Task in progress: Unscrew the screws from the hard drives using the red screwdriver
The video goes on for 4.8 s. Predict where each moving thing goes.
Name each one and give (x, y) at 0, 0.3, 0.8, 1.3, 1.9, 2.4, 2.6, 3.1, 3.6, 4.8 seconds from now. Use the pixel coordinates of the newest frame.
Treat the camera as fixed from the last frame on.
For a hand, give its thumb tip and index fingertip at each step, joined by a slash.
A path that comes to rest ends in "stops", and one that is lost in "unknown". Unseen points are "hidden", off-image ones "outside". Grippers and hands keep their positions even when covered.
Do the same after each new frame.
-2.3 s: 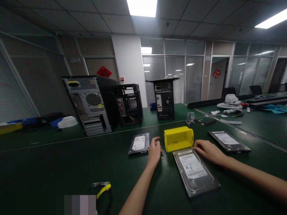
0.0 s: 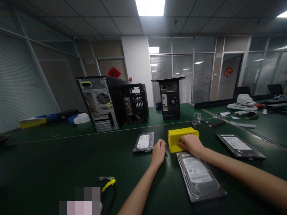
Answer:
right hand: (180, 142)/(181, 143) (182, 157)/(182, 158) (185, 173)/(184, 174) (185, 171)/(183, 173) (183, 172)/(185, 171) (184, 169)/(185, 171) (184, 170)/(184, 170) (186, 171)/(185, 172) stops

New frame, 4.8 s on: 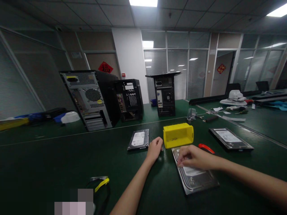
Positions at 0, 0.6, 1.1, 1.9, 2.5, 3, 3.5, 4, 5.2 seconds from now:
right hand: (181, 166)/(178, 167) (175, 170)/(179, 168) (178, 173)/(178, 167) (178, 171)/(176, 168) (178, 173)/(175, 166) (177, 169)/(176, 168) (177, 166)/(177, 165) (180, 166)/(177, 168) (182, 168)/(176, 164)

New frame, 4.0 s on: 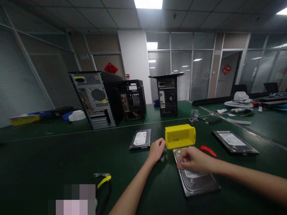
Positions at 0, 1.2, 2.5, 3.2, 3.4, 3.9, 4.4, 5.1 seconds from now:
right hand: (181, 166)/(178, 168) (183, 169)/(178, 165) (182, 167)/(179, 165) (179, 172)/(178, 167) stops

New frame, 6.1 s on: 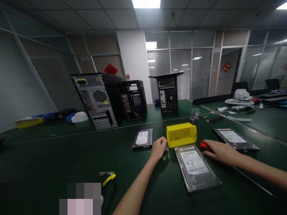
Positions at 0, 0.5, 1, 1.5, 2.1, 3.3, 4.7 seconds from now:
red and black screwdriver: (221, 158) (195, 126) (185, 132) (183, 132) (178, 131) stops
left hand: (166, 140)/(167, 146) (173, 151)/(171, 157) (175, 155)/(172, 161) (179, 155)/(177, 159) (178, 170)/(182, 162) (180, 171)/(182, 164) (181, 170)/(182, 164)
right hand: (205, 152)/(204, 144) (195, 105)/(195, 108) (188, 111)/(187, 116) (186, 111)/(182, 116) (186, 108)/(175, 113) (183, 110)/(173, 117) (182, 110)/(169, 116)

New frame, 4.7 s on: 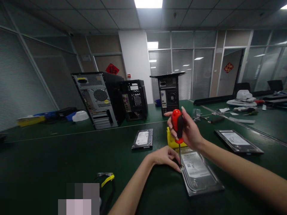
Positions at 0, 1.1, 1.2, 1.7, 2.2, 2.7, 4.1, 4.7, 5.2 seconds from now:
right hand: (182, 110)/(169, 116) (178, 113)/(174, 120) (179, 112)/(173, 119) (183, 109)/(172, 117) (185, 108)/(174, 118) (186, 108)/(175, 117) (183, 109)/(171, 118) (178, 112)/(172, 118) (175, 115)/(175, 121)

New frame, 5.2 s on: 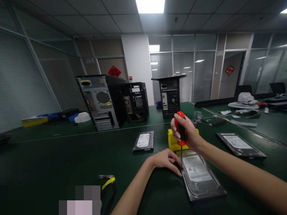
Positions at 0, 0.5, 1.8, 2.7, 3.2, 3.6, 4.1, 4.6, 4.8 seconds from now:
right hand: (177, 117)/(177, 123) (181, 115)/(176, 120) (175, 118)/(173, 120) (181, 113)/(177, 118) (178, 114)/(171, 119) (175, 117)/(172, 118) (179, 114)/(171, 120) (182, 113)/(172, 121) (177, 117)/(175, 125)

